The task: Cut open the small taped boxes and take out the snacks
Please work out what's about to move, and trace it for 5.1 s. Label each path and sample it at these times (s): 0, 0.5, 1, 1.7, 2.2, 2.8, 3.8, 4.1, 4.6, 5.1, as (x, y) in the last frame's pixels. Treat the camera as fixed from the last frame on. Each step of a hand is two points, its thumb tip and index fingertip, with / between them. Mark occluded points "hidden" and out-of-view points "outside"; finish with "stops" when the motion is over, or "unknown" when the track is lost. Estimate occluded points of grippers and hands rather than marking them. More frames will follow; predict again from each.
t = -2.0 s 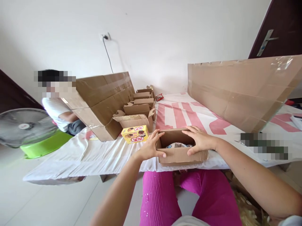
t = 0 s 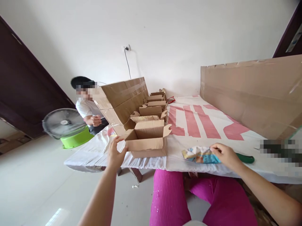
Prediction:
blue snack bag: (202, 155) (197, 155) (192, 136) (197, 152) (175, 155) (174, 154) (167, 156) (158, 156) (153, 158) (152, 158)
left hand: (127, 145)/(124, 141) (185, 166)/(182, 149) (184, 135)/(181, 132) (185, 153)/(183, 149) (162, 158)/(159, 156) (130, 140)/(132, 137) (129, 138)/(130, 133) (127, 136)/(126, 132) (126, 134)/(126, 132) (135, 126)/(130, 123)
right hand: (212, 147)/(212, 149) (206, 164)/(209, 149) (202, 138)/(201, 136) (204, 145)/(204, 146) (188, 152)/(188, 149) (189, 153)/(188, 152) (177, 161)/(178, 157) (170, 158)/(169, 152) (169, 158)/(171, 150) (168, 162)/(168, 153)

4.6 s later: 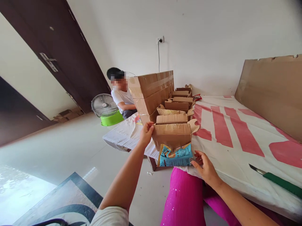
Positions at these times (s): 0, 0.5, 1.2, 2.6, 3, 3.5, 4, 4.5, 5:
small open cardboard box: (172, 132) (173, 133) (172, 136) (176, 137) (177, 138) (180, 139) (181, 141) (182, 143) (182, 143)
blue snack bag: (176, 156) (176, 156) (175, 157) (175, 158) (175, 159) (179, 161) (185, 165) (187, 168) (190, 168)
left hand: (153, 125)/(153, 123) (161, 118)/(156, 115) (158, 130)/(159, 128) (167, 147)/(168, 129) (172, 147)/(169, 138) (179, 149)/(172, 145) (182, 154)/(175, 150) (184, 164)/(175, 152) (184, 164)/(175, 148)
right hand: (193, 160)/(195, 152) (192, 165)/(193, 155) (189, 167)/(186, 155) (189, 167)/(186, 155) (189, 167)/(186, 155) (189, 167)/(186, 156) (204, 166)/(197, 157) (202, 166)/(198, 160) (210, 162)/(205, 160)

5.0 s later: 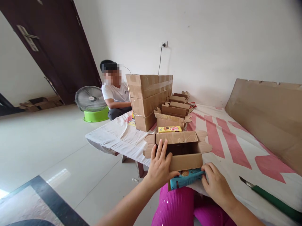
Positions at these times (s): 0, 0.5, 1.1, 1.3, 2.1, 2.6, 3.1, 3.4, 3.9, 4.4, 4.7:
small open cardboard box: (178, 151) (176, 145) (177, 141) stops
blue snack bag: (185, 179) (182, 173) (181, 168) (181, 168) (181, 169) (181, 169) (181, 169) (181, 169) (183, 168) (183, 168) (182, 162)
small open cardboard box: (171, 119) (171, 119) (171, 119) (171, 121) (173, 120) (173, 120) (175, 120) (181, 119) stops
left hand: (180, 174)/(172, 156) (173, 160)/(173, 146) (159, 127)/(160, 125) (158, 115)/(159, 116) (164, 115)/(164, 116) (169, 117)/(167, 115) (172, 111)/(170, 112) (180, 119)/(176, 121) (193, 186)/(196, 188) (192, 189)/(196, 183) (177, 172)/(183, 165)
right hand: (206, 174)/(201, 171) (196, 169)/(197, 165) (194, 166)/(195, 157) (195, 164)/(195, 157) (195, 163)/(195, 157) (195, 163)/(195, 157) (195, 163)/(195, 157) (195, 164)/(196, 157) (203, 180)/(200, 182) (205, 182)/(204, 186) (211, 177)/(210, 179)

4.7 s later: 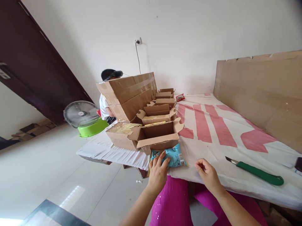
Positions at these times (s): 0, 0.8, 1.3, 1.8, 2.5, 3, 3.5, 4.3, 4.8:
small open cardboard box: (158, 136) (158, 136) (156, 133) (156, 131) (157, 118) (157, 115) stops
blue snack bag: (167, 157) (167, 157) (161, 154) (159, 152) (159, 134) (158, 132) (157, 130) stops
small open cardboard box: (157, 116) (157, 116) (157, 114) (158, 113) (161, 105) (161, 102) stops
small cardboard box with yellowish tape: (123, 135) (123, 135) (123, 135) (123, 135) (123, 135) (123, 135) (123, 135) (161, 149) (189, 159)
left hand: (165, 167)/(170, 160) (162, 166)/(169, 158) (154, 160)/(162, 153) (151, 153)/(157, 146) (154, 130)/(155, 128) (158, 135)/(159, 129) (163, 135)/(161, 127) unknown
right hand: (195, 164)/(195, 167) (192, 169)/(191, 172) (191, 169)/(191, 173) (191, 169)/(190, 173) (189, 170)/(189, 173) (189, 170)/(189, 174) (190, 171)/(190, 175) (182, 179)/(184, 167) (291, 223)/outside

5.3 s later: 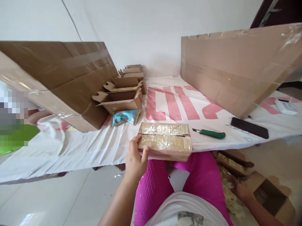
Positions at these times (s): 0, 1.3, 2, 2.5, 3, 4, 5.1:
small cardboard box with yellowish tape: (165, 141) (166, 141) (165, 137) (166, 134) (166, 133) (170, 140) (181, 139)
green utility knife: (209, 133) (161, 132) (169, 126) (189, 127) (193, 126) (201, 122) (201, 122)
purple tissue pack: hidden hidden hidden hidden (165, 128) (165, 128) (174, 138)
left hand: (147, 145)/(141, 135) (152, 151)/(153, 143) (151, 148)/(153, 142) (149, 148)/(149, 139) (150, 148)/(140, 128) (147, 150)/(148, 141) (138, 151)/(140, 145)
right hand: (231, 179)/(234, 182) (168, 132)/(154, 128) (180, 129)/(162, 129) (200, 124)/(190, 120) (198, 127)/(192, 125) (180, 147)/(175, 137) (193, 140)/(183, 119)

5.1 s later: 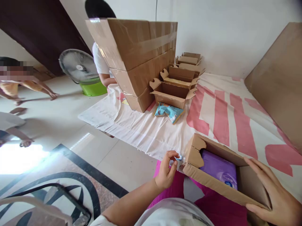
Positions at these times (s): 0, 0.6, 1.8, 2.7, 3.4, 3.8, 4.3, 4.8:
small cardboard box with yellowish tape: (224, 173) (228, 174) (215, 158) (236, 165) (230, 172) (233, 175) (251, 171) (173, 116)
purple tissue pack: (219, 170) (222, 172) hidden (227, 162) (217, 170) (220, 172) (232, 181) (266, 179)
left hand: (175, 162)/(178, 156) (219, 183)/(207, 169) (172, 149)/(172, 145) (197, 175)/(200, 174) (199, 185)/(200, 184) (196, 179)/(200, 179) (198, 167)/(202, 167) (157, 127)/(152, 123)
right hand: (247, 192)/(247, 160) (246, 192)/(248, 161) (268, 221)/(279, 155) (234, 170)/(243, 156) (225, 174)/(235, 159) (226, 177)/(238, 164) (247, 193)/(254, 186) (291, 199)/outside

